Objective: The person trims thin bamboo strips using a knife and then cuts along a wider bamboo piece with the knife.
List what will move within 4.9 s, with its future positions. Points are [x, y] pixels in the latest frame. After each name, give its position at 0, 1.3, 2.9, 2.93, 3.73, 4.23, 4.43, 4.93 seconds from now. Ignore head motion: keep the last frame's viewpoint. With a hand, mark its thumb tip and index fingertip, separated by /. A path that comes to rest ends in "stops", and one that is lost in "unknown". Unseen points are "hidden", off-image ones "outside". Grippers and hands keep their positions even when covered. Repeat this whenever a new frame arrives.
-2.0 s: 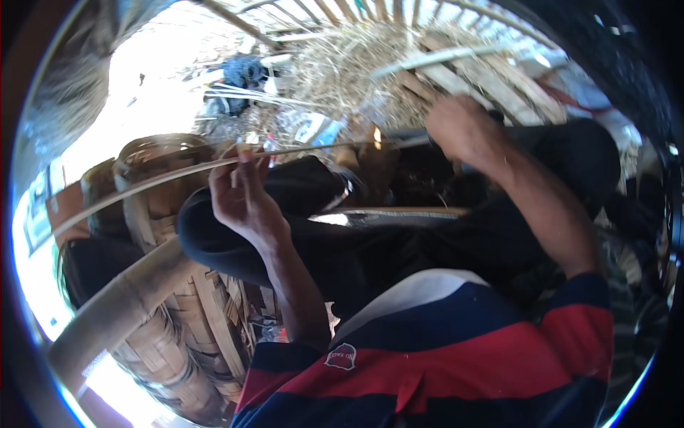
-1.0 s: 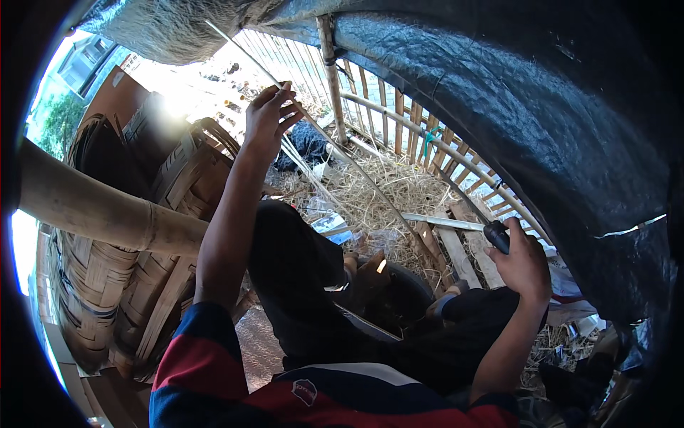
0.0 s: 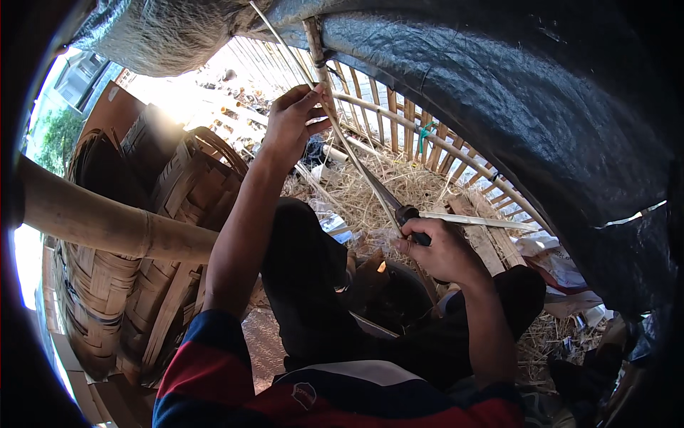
long knife with black handle: [391, 201] [417, 184] [423, 151] [416, 146] [412, 161] stops
thin bamboo strip: [342, 139] [351, 118] [317, 90] [310, 92] [256, 202] [252, 211] [258, 195] [263, 219]
left hand: [319, 89]/[326, 88] [366, 132]/[370, 133] [328, 100]/[325, 100] [320, 104]/[318, 105] [317, 210]/[313, 208] [324, 220]/[320, 219] [324, 224]/[322, 223] [325, 226]/[323, 224]
right hand: [395, 243]/[407, 239] [422, 234]/[426, 218] [440, 208]/[453, 175] [437, 207]/[450, 172] [435, 215]/[446, 182] stops

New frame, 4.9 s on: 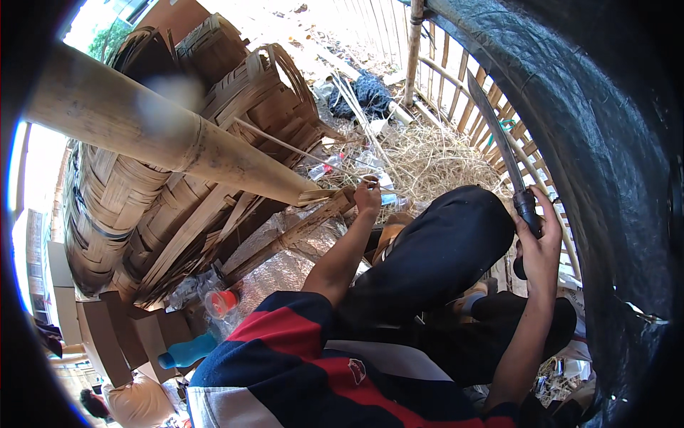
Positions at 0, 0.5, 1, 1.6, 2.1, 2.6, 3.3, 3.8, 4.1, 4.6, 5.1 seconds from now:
long knife with black handle: [510, 160] [510, 162] [512, 165] [508, 166] [511, 169] [509, 167] [504, 168] [505, 170] stops
thin bamboo strip: [315, 157] [343, 181] [367, 176] [353, 190] [348, 188] [342, 182] [327, 146] [306, 106] [328, 138] [330, 177] [334, 184]
left hand: [378, 184]/[376, 181] [377, 182]/[376, 181] [368, 177]/[368, 180] [332, 179]/[336, 183] [331, 175]/[331, 181] [328, 169]/[326, 178] [319, 130]/[316, 140] [298, 91]/[293, 99] [328, 130]/[324, 136] [323, 167]/[326, 173] [327, 174]/[330, 180]

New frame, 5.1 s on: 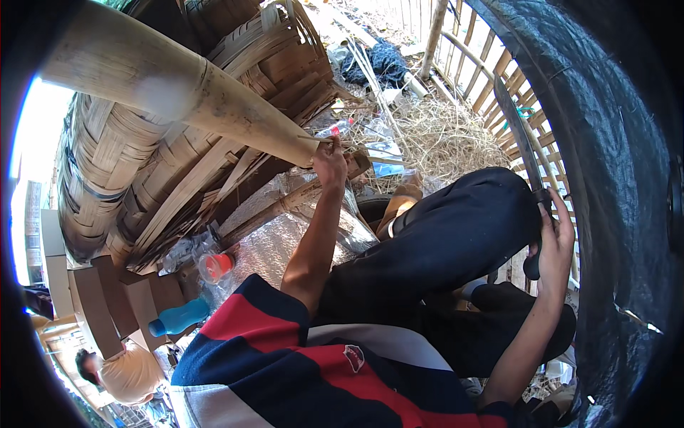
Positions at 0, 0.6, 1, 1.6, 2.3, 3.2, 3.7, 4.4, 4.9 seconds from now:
long knife with black handle: [529, 160] [527, 159] [527, 160] [525, 161] [611, 227] [555, 260] [553, 250] [546, 242] [526, 256]
thin bamboo strip: [344, 148] [354, 157] [359, 158] [366, 158] hidden hidden hidden hidden hidden
wide bamboo slat: hidden hidden hidden hidden [515, 212] [515, 212] [515, 219] [533, 136] [495, 99]
left hand: [339, 136]/[340, 143] [337, 141]/[344, 151] [332, 139]/[345, 147] [339, 117]/[349, 122] [518, 225]/[517, 221] [467, 187]/[473, 176] [463, 195]/[465, 190] [490, 94]/[492, 75] outside
right hand: [543, 205]/[549, 190] [544, 205]/[548, 189] [543, 204]/[547, 189] [542, 205]/[546, 189] [593, 277]/[617, 249] [559, 322]/[571, 284] [552, 311]/[569, 272] [541, 288]/[554, 253] [526, 274]/[535, 234]

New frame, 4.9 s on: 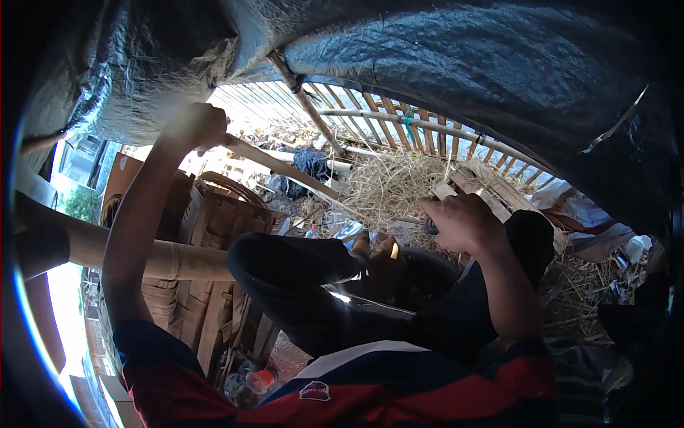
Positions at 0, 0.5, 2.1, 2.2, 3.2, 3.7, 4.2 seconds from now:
long knife with black handle: [431, 219] [444, 204] [377, 263] [375, 263] [416, 276] [408, 279] [418, 257]
wide bamboo slat: [283, 168] [303, 181] [337, 194] [335, 196] [323, 206] [317, 206] [312, 200]
left hand: [230, 143]/[208, 140] [241, 142]/[226, 141] [288, 180]/[281, 179] [290, 183]/[283, 182] [294, 192]/[285, 193] [283, 195]/[271, 196] [250, 186]/[241, 188]
right hand: [444, 230]/[423, 198] [467, 235]/[452, 198] [401, 272]/[399, 267] [400, 272]/[399, 267] [446, 279]/[438, 273] [439, 280]/[428, 273] [445, 268]/[441, 258]

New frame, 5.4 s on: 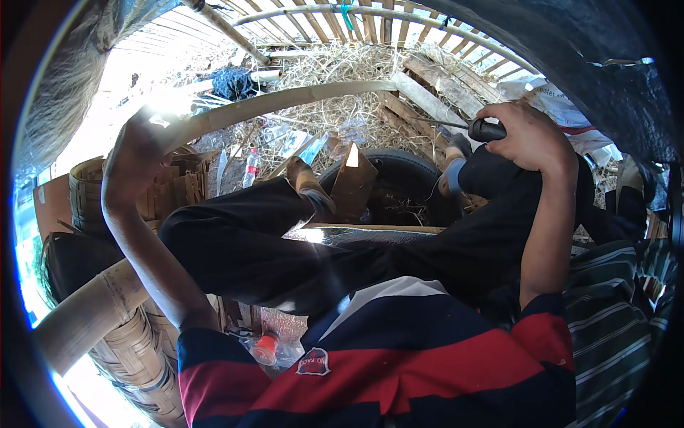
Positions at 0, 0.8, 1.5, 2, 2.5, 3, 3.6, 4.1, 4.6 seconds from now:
long knife with black handle: [460, 126] [417, 81] [245, 128] [255, 124] [248, 124] [251, 113] [260, 114] [269, 114] [332, 104]
wide bamboo slat: [278, 101] [260, 112] [248, 95] [242, 108] [253, 101] [248, 97] [248, 105] [245, 111] [253, 99]
left hand: [174, 122]/[168, 127] [154, 107]/[171, 87] [126, 110]/[141, 84] [137, 117]/[150, 106] [136, 110]/[150, 100] [151, 118]/[157, 112] [157, 110]/[157, 105] [155, 113]/[156, 108] [174, 117]/[168, 114]
right hand: [496, 145]/[488, 117] [459, 117]/[463, 82] [310, 196]/[306, 154] [321, 185]/[327, 165] [313, 188]/[321, 167] [313, 177]/[320, 157] [325, 174]/[329, 159] [333, 170]/[334, 156] [369, 155]/[377, 147]

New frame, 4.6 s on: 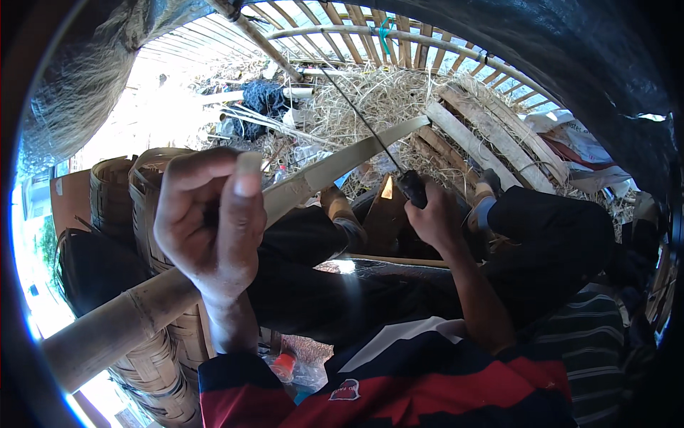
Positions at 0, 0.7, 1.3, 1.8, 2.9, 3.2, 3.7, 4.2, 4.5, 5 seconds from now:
long knife with black handle: [379, 141] [370, 153] [377, 138] [323, 147] [374, 134] [305, 159] [382, 137] [402, 139] [321, 150] [372, 160]
wide bamboo slat: [337, 164] [349, 156] [352, 155] [357, 164] [351, 158] [350, 163] [356, 158] [348, 162] [349, 154] [360, 156]
left hand: [244, 172]/[235, 164] [242, 147]/[242, 131] [245, 146]/[243, 137] [313, 235]/[280, 221] [290, 203]/[263, 193] [281, 204]/[252, 190] [286, 183]/[259, 169] [257, 161]/[237, 155] [242, 145]/[229, 139] [240, 148]/[231, 143]
right hand: [412, 196]/[419, 189] [397, 206]/[399, 191] [405, 197]/[407, 184] [390, 212]/[392, 201] [406, 191]/[408, 184] [382, 216]/[383, 200] [412, 193]/[416, 185] [414, 191]/[419, 189] [376, 210]/[378, 199] [385, 199]/[389, 191]

